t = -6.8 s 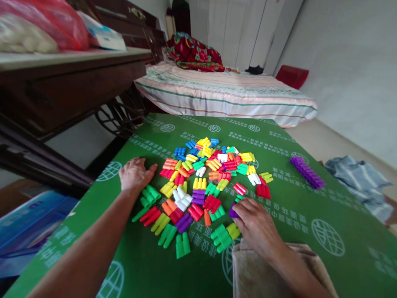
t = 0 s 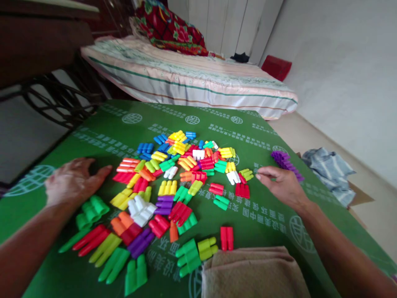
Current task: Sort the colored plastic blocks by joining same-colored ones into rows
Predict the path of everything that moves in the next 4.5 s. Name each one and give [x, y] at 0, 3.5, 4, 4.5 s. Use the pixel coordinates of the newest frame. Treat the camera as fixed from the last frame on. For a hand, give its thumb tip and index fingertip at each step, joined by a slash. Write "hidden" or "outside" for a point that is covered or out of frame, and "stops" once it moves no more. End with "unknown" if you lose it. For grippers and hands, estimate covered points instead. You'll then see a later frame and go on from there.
right hand: [258, 176]/[255, 176] [285, 161]/[289, 149] [285, 161]/[289, 151] [268, 162]/[267, 157]

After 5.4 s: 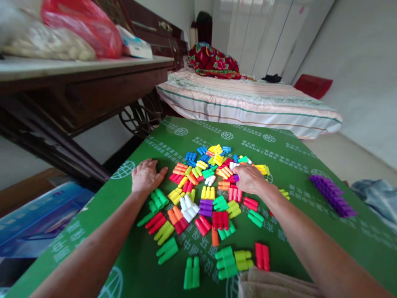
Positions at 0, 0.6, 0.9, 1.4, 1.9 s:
purple plastic block: [236, 177] [242, 180] [246, 208] [287, 230] [301, 238]
left hand: [166, 168]/[157, 162] [162, 164]/[159, 165] [210, 190]/[206, 180] [246, 231]/[246, 237] [246, 218]/[241, 210]
right hand: [241, 182]/[235, 179] [239, 184]/[238, 179] [241, 210]/[236, 205] [283, 231]/[280, 224] [302, 247]/[299, 240]

